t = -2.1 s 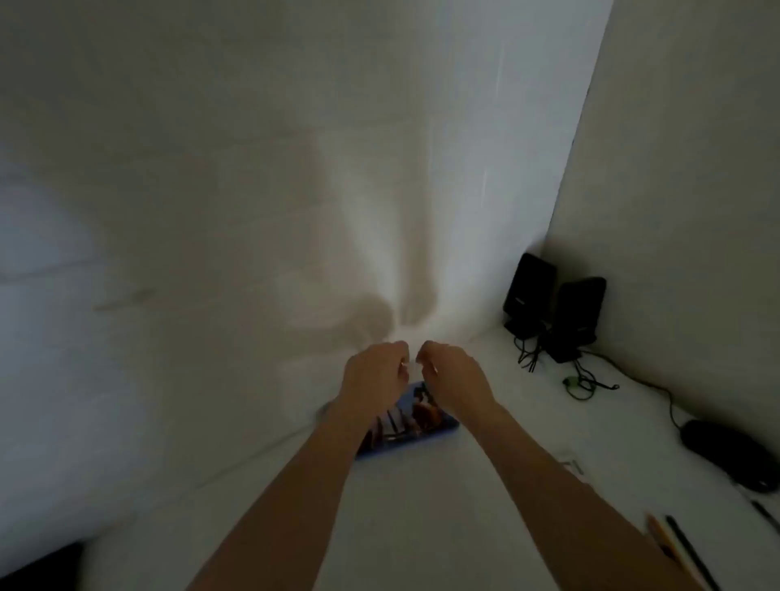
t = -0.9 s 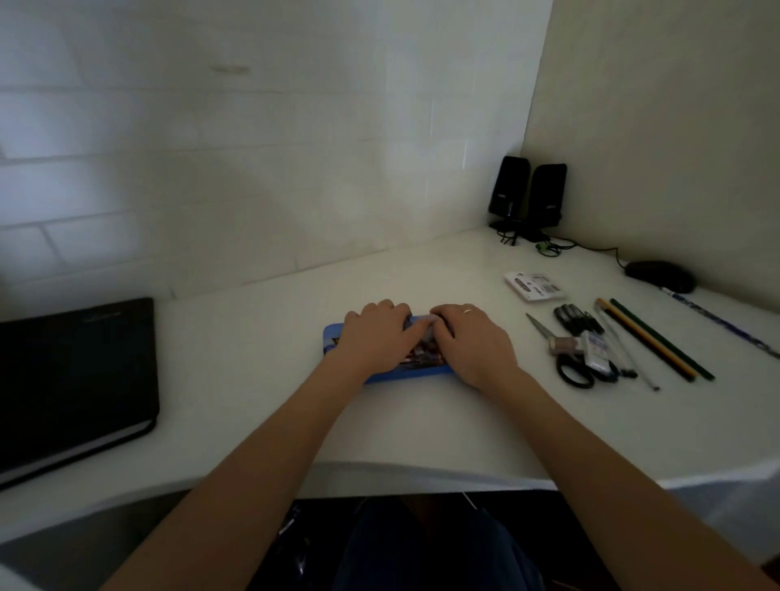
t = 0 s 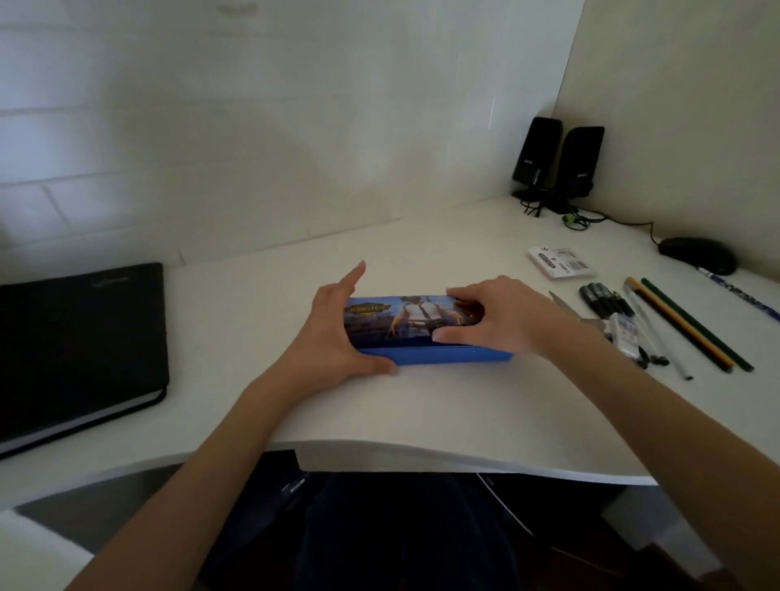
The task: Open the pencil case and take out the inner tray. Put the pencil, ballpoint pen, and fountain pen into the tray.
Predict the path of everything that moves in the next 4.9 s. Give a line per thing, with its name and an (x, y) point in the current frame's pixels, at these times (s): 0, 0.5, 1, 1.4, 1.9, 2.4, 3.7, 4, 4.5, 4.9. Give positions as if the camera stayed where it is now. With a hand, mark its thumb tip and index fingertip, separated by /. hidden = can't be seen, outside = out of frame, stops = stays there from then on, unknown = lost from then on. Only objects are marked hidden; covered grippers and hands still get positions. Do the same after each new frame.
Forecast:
blue tin pencil case: (420, 329) (418, 287) (407, 277) (379, 272) (397, 250) (403, 242) (405, 234) stops
blue inner tray: hidden (417, 320) (417, 320) (388, 304) (407, 280) (423, 248) (444, 313) (442, 316) (451, 325) (452, 324)
green pencil: (697, 324) (697, 324) (697, 324) (697, 324) (697, 324) (697, 324) (697, 324) (697, 324) (697, 324) (631, 284)
yellow pencil: (680, 323) (680, 323) (680, 323) (680, 323) (680, 323) (680, 323) (680, 323) (680, 323) (680, 323) (620, 281)
left hand: (396, 364)/(367, 262) (359, 250)/(365, 257) (337, 236)/(339, 236) (309, 232)/(308, 232) (386, 252)/(355, 222) (392, 285)/(382, 251) (406, 288)/(410, 290) (386, 290)/(404, 288) (395, 289)/(420, 291) (400, 288)/(419, 288)
right hand: (432, 331)/(446, 287) (445, 247)/(452, 238) (435, 278)/(428, 277) (412, 310)/(405, 307) (432, 288)/(432, 286) (454, 264)/(455, 260) (593, 297)/(604, 292) (587, 297)/(594, 298) (558, 279)/(566, 265) (629, 301)/(617, 278)

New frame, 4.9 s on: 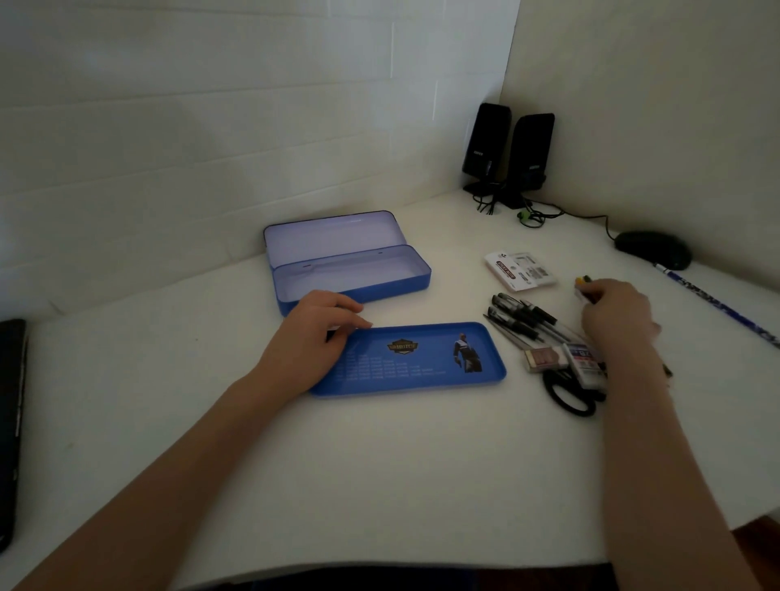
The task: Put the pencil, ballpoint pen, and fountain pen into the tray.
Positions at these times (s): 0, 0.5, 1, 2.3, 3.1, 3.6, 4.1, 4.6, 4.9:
green pencil: (590, 281) (550, 290) (600, 324) (378, 332) (387, 333) (389, 331) (385, 324) (359, 331) (354, 331)
yellow pencil: (583, 285) (544, 293) (512, 286) (548, 312) (548, 312) (478, 303) (418, 338) (367, 340) (362, 336)
left hand: (344, 323)/(366, 320) (346, 322)/(367, 319) (345, 323)/(369, 318) (334, 341)/(344, 323) (339, 336)/(352, 325) (341, 331)/(354, 322) (352, 331)/(352, 324) (350, 330)/(357, 319) (357, 342)/(362, 322)
right hand: (595, 313)/(581, 286) (533, 301)/(548, 288) (491, 278)/(491, 278) (416, 334)/(405, 314) (458, 291)/(454, 290) (487, 304)/(488, 301) (433, 337)/(429, 334) (384, 337)/(385, 336) (370, 331)/(380, 327)

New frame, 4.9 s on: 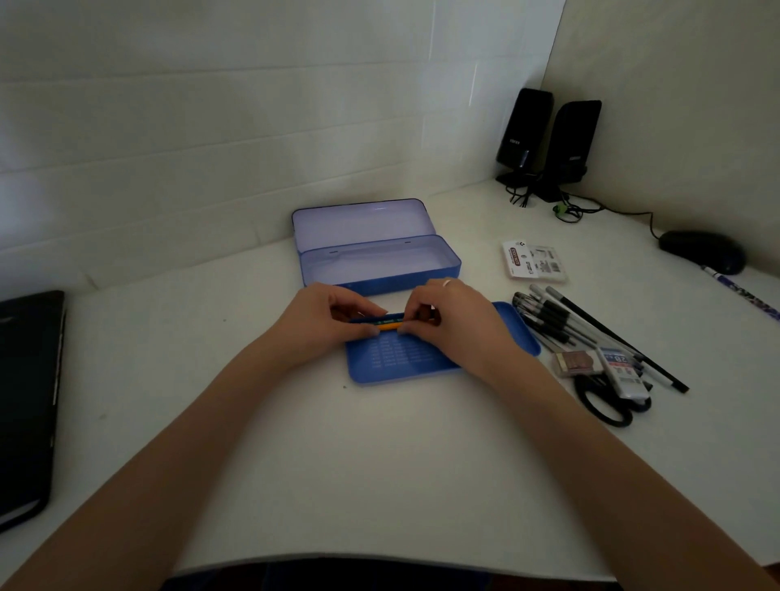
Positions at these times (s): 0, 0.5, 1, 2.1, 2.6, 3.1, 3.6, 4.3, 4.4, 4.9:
green pencil: (390, 320) (423, 316) (423, 317) hidden (418, 317) (423, 316) (422, 316) (396, 320) (394, 320) (410, 317)
yellow pencil: (392, 327) (430, 321) (431, 322) (394, 329) (420, 323) (427, 322) (426, 322) (390, 326) (389, 326) (410, 324)
black pencil: (617, 340) (617, 340) (674, 375) (396, 341) (422, 329) (427, 329) (426, 329) (388, 332) (386, 332) (409, 330)
white pencil: (597, 335) (597, 335) (597, 335) (597, 335) (597, 335) (545, 293) (539, 296) (447, 327) (443, 328) (401, 335)
right hand: (396, 321)/(407, 318) (575, 295)/(565, 292) (571, 298)/(568, 294) (412, 338)/(388, 332) (441, 291)/(428, 286) (566, 293)/(557, 290) (534, 297)/(546, 307) (422, 330)/(403, 328) (420, 331)/(399, 328) (410, 326)/(410, 318)

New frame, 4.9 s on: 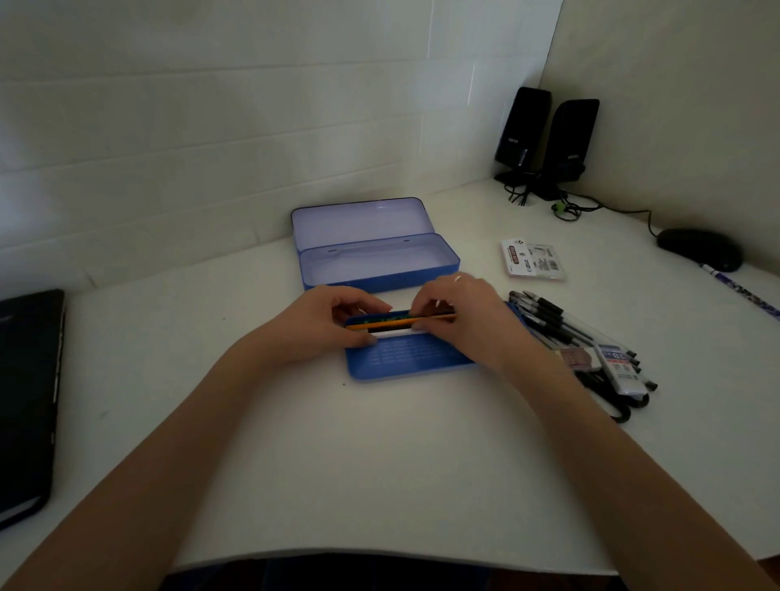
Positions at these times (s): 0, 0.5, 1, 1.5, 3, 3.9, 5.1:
white pencil: (400, 333) (412, 331) (416, 330) stops
blue patterned pencil: (745, 291) (745, 291) (745, 291) (745, 291) (427, 340) (412, 333) (423, 330)
left hand: (380, 338)/(394, 308) (378, 337)/(395, 308) (377, 315)/(389, 303) (486, 293)/(503, 291) (405, 345)/(413, 336) (380, 335)/(388, 332) (362, 333)/(367, 309)
right hand: (410, 324)/(409, 316) (435, 323)/(453, 315) (440, 305)/(457, 309) (609, 263)/(590, 256) (442, 337)/(432, 333) (437, 322)/(434, 322) (507, 304)/(479, 301)

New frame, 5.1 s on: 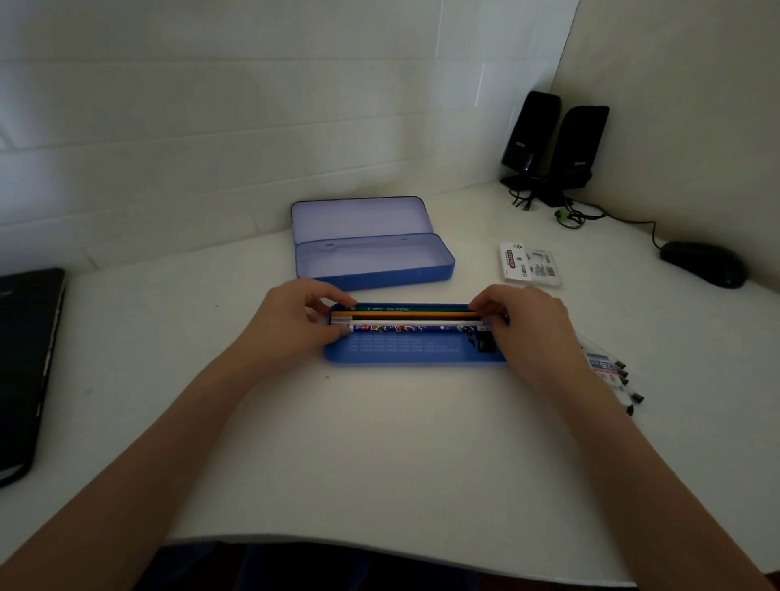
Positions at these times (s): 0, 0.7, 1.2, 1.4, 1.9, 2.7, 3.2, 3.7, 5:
blue inner tray: (419, 336) (420, 336) (422, 336) (422, 337) (424, 337) (423, 335) (423, 337) (424, 336) (439, 332)
clear pen with black grip: hidden (533, 302) (565, 301) (563, 303) (502, 285) (368, 335) (396, 335) stops
clear pen with black grip: (530, 315) (530, 315) (530, 315) (530, 315) (530, 315) (530, 315) (530, 315) (510, 294) (374, 342)
right hand: (497, 307)/(470, 303) (551, 298)/(539, 296) (576, 302)/(570, 290) (575, 309)/(571, 295) (512, 282)/(500, 275) (376, 330)/(369, 323) (516, 288)/(515, 270) (519, 290)/(510, 288) (365, 345)/(353, 340)

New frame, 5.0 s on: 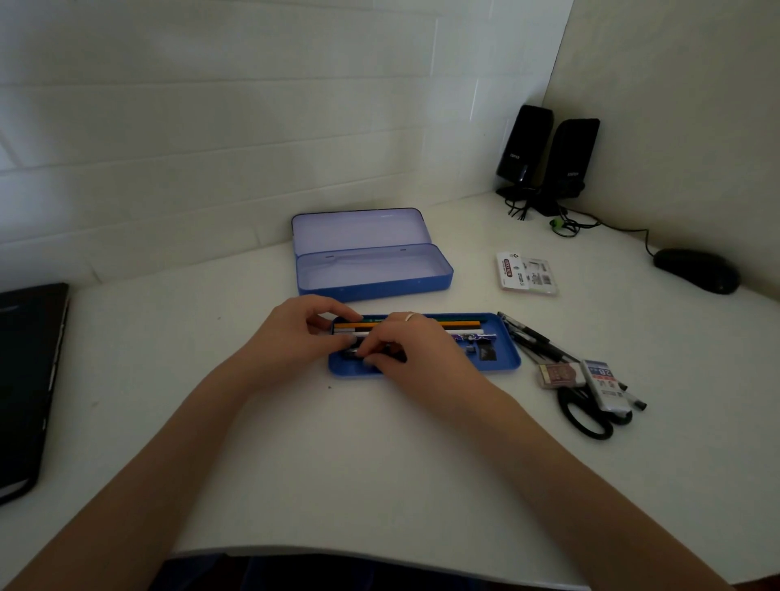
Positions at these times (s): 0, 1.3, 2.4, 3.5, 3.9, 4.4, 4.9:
blue inner tray: (439, 341) (424, 345) (415, 353) (449, 341) (424, 344) stops
clear pen with black grip: (375, 352) (400, 353) stops
clear pen with black grip: (555, 350) hidden (439, 335) (378, 365) (411, 365) stops
clear pen with black grip: (563, 359) (563, 359) (563, 359) (563, 359) (563, 359) (529, 349) (453, 291)
left hand: (357, 336)/(366, 320) (356, 333)/(366, 321) (363, 346)/(369, 321) (367, 356)/(374, 318) (360, 362)/(372, 319) (352, 363)/(372, 319) (352, 359)/(372, 320)
right hand: (366, 355)/(354, 351) (484, 287)/(471, 278) (401, 337)/(388, 334) (359, 354)/(369, 345) (504, 299)/(509, 297) (501, 325)/(515, 340) (439, 285)/(445, 286)

